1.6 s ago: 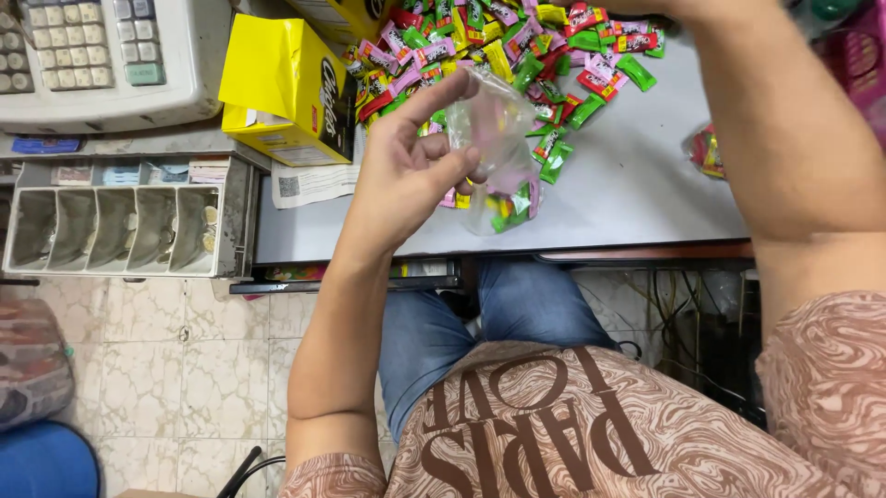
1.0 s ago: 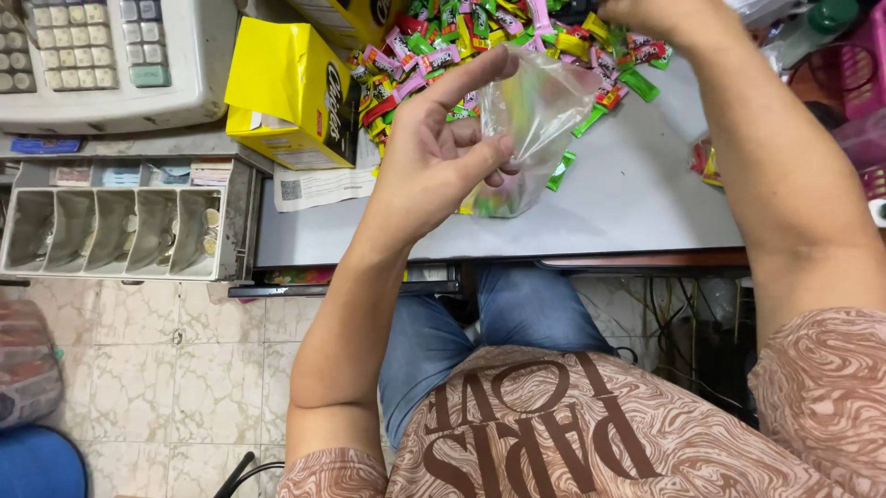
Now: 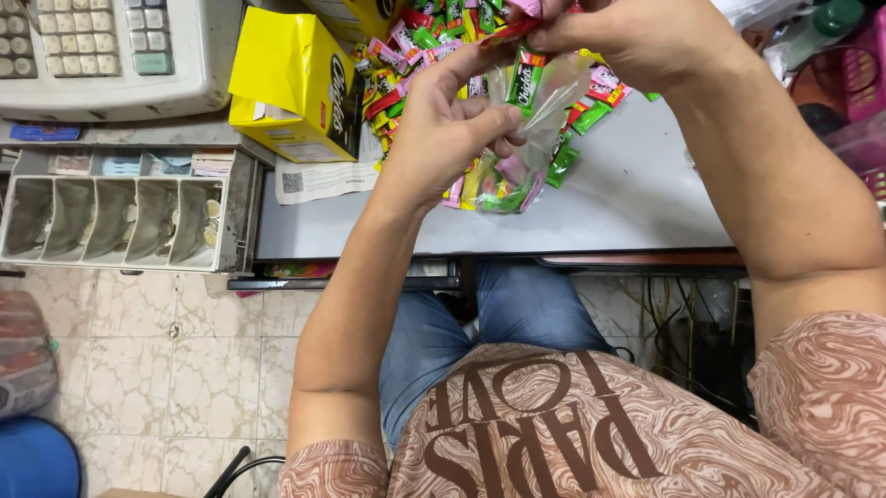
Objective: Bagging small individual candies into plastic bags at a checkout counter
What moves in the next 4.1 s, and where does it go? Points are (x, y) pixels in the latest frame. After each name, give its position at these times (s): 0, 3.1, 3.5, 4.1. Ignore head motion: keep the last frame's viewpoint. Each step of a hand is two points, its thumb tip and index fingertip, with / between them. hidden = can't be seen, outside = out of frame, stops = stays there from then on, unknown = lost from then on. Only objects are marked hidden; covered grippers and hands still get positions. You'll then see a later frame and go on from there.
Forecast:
clear plastic candy bag: (526, 136) (506, 106) (506, 102) (516, 101)
left hand: (517, 115)/(521, 51) (503, 93)/(503, 23) (493, 102)/(482, 21) (503, 102)/(491, 15)

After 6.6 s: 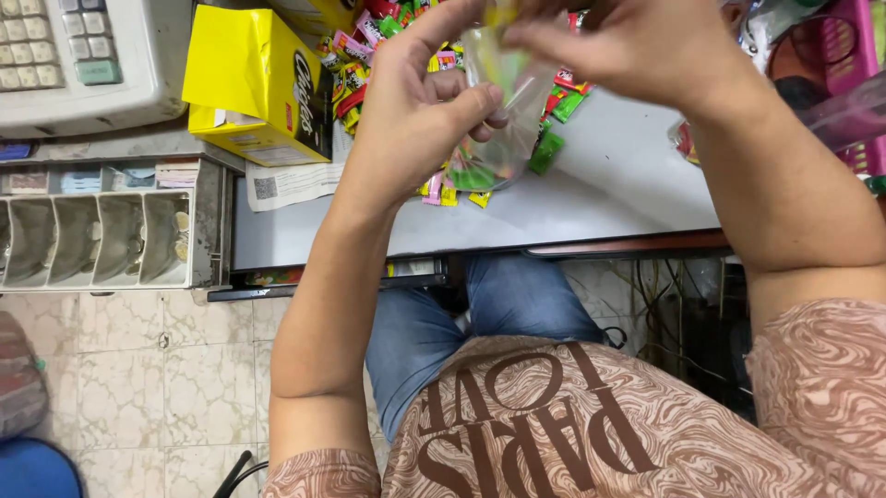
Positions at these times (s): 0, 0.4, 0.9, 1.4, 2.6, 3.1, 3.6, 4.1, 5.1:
clear plastic candy bag: (501, 111) (517, 127) (410, 182) (446, 156) (580, 202) (587, 210) (693, 141) (647, 170) (647, 170)
bundle of empty plastic bags: hidden hidden outside outside outside outside outside outside (532, 116)
left hand: (496, 91)/(490, 8) (464, 84)/(463, 88) (455, 160)/(505, 163) (491, 200)/(493, 205) (557, 212)/(558, 205) (587, 216)/(574, 199) (679, 179)/(664, 123) (558, 143)/(557, 137) (440, 114)/(448, 119)
right hand: (506, 47)/(509, 51) (513, 64)/(553, 55) (540, 246)/(562, 265) (543, 221)/(540, 212) (564, 213)/(590, 207) (579, 194)/(579, 193) unknown

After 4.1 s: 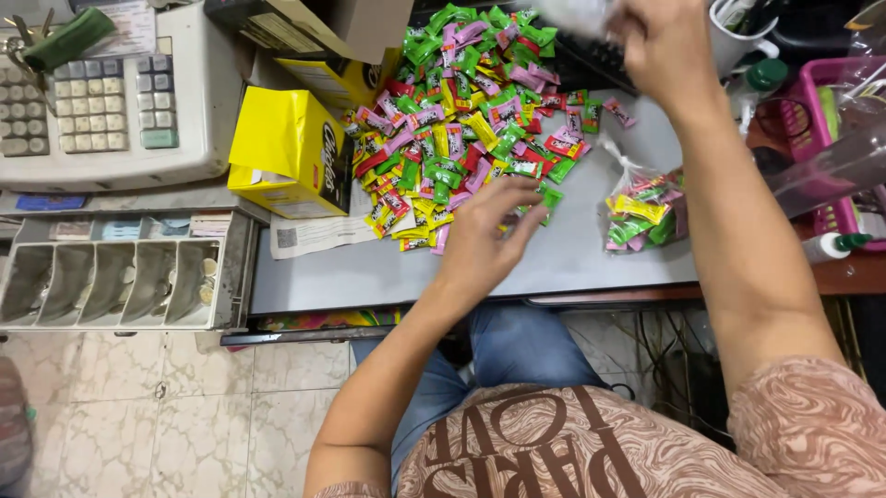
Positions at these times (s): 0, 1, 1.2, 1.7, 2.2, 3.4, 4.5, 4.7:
bundle of empty plastic bags: (574, 14) (520, 191) (523, 192) (528, 204) (518, 199) (582, 67) stops
clear plastic candy bag: hidden hidden hidden hidden hidden (454, 205) (499, 243) (503, 258)
left hand: (546, 209)/(545, 204) (444, 188)/(451, 193) (484, 199)/(479, 189) (496, 200)/(513, 168) (492, 201)/(481, 179) (402, 191)/(360, 187) (429, 223)/(399, 211) (448, 233)/(411, 224)
right hand: (620, 35)/(610, 37) (585, 167)/(567, 163) (567, 178)/(557, 171) (570, 184)/(550, 184) (563, 175)/(560, 184) (525, 149)/(521, 59) (573, 177)/(568, 158) (575, 191)/(598, 160)

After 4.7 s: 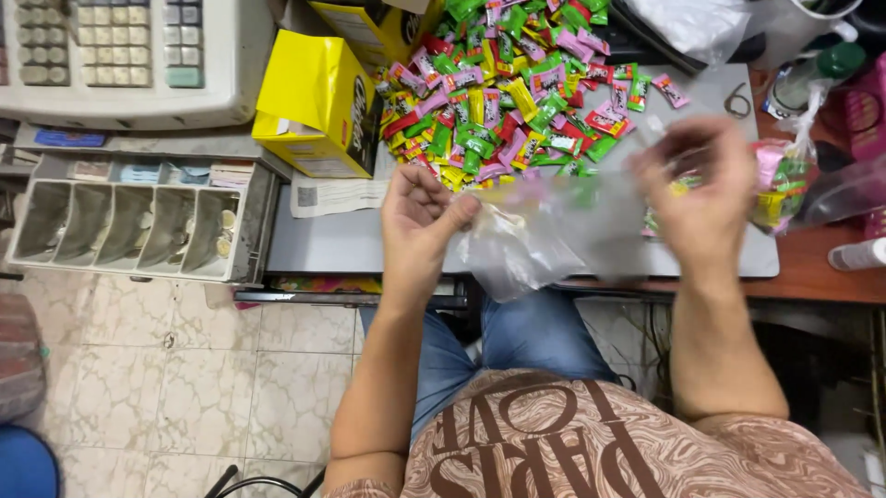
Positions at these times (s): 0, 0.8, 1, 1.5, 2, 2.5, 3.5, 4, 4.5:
clear plastic candy bag: (533, 238) (557, 248) (554, 258) (565, 252) (560, 246) (557, 228) (467, 192) (548, 146) (544, 144)
handful of yellow, red and pink candies: hidden hidden hidden hidden hidden hidden hidden (604, 49) (571, 65)
left hand: (478, 206)/(439, 194) (480, 239)/(510, 221) (498, 228)/(500, 222) (513, 229)/(535, 198) (503, 261)/(529, 211) (501, 231)/(520, 187) (445, 216)/(448, 141) (510, 162)/(530, 96) (530, 131)/(539, 66)
right hand: (616, 173)/(646, 140) (628, 102)/(643, 70) (646, 100)/(635, 91) (553, 199)/(547, 202) (518, 170)/(548, 125) (571, 120)/(583, 112) (564, 131)/(553, 114) (595, 77)/(603, 53) (561, 82)/(546, 66)

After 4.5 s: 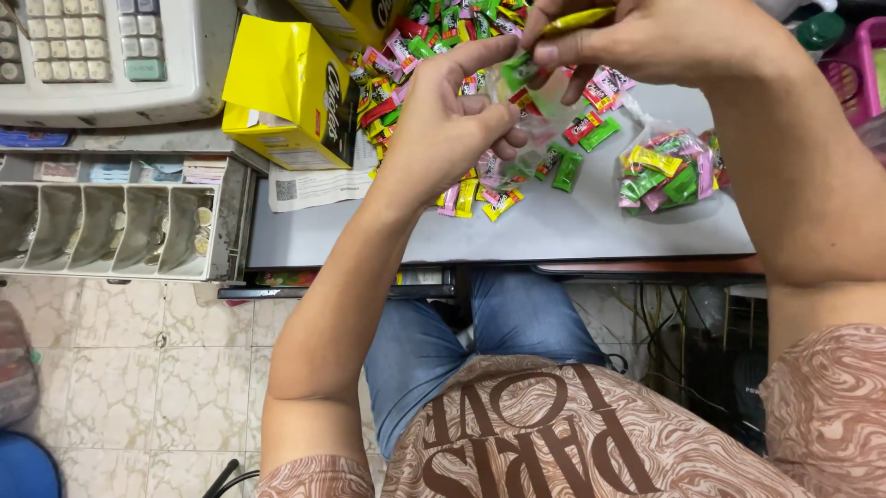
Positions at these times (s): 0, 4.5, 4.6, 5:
clear plastic candy bag: (526, 125) (519, 114) (512, 117) (507, 121)
handful of mostly red candies: hidden hidden (548, 53) (537, 67)
left hand: (511, 112)/(519, 44) (506, 112)/(511, 46) (496, 107)/(499, 40) (498, 106)/(503, 38)

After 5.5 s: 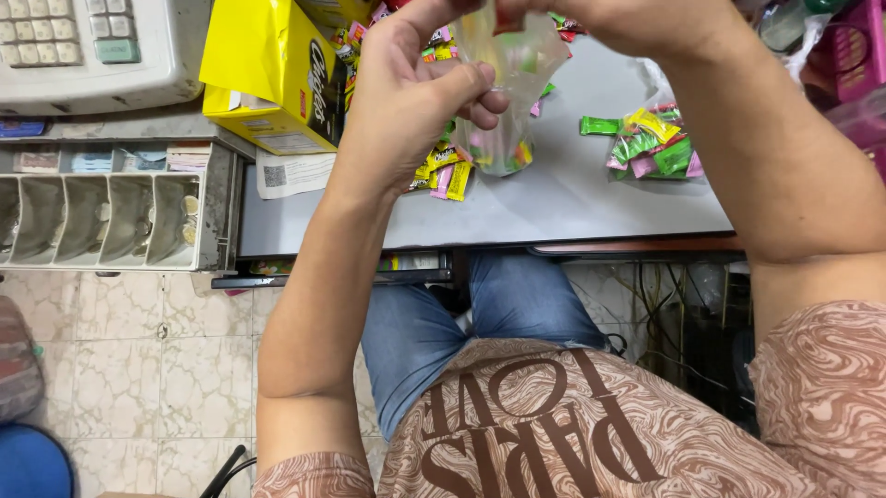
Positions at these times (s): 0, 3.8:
clear plastic candy bag: (507, 90) (434, 96)
left hand: (487, 72)/(491, 7) (420, 109)/(399, 34)
right hand: (510, 16)/(491, 17) (533, 98)/(534, 96)

